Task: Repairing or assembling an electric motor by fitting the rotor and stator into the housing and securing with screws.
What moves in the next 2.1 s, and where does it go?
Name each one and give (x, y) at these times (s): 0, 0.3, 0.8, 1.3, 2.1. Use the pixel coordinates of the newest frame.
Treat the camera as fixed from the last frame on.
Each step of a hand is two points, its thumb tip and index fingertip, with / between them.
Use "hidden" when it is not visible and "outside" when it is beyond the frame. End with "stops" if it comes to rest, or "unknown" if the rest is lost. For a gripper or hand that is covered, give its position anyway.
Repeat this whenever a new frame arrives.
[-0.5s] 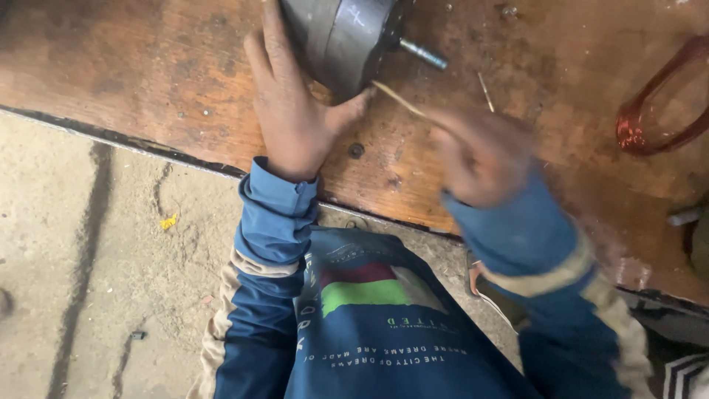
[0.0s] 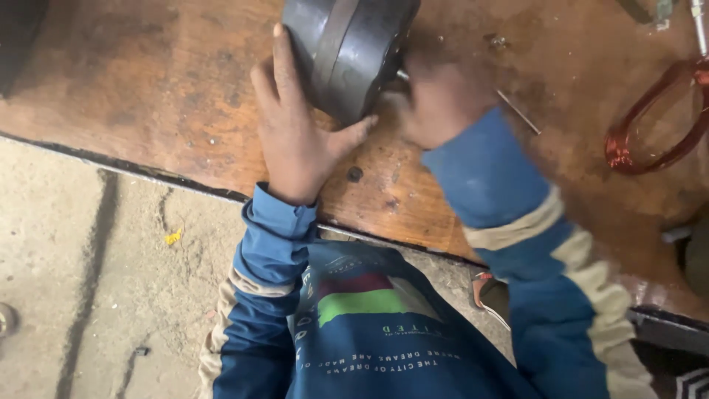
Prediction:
left hand: (374, 120)/(271, 39) (362, 156)/(301, 39) (343, 141)/(384, 24) (330, 131)/(384, 6) (347, 141)/(284, 27)
right hand: (392, 89)/(409, 61) (396, 97)/(418, 81) (384, 104)/(400, 69) (392, 107)/(399, 89) (389, 95)/(393, 68)

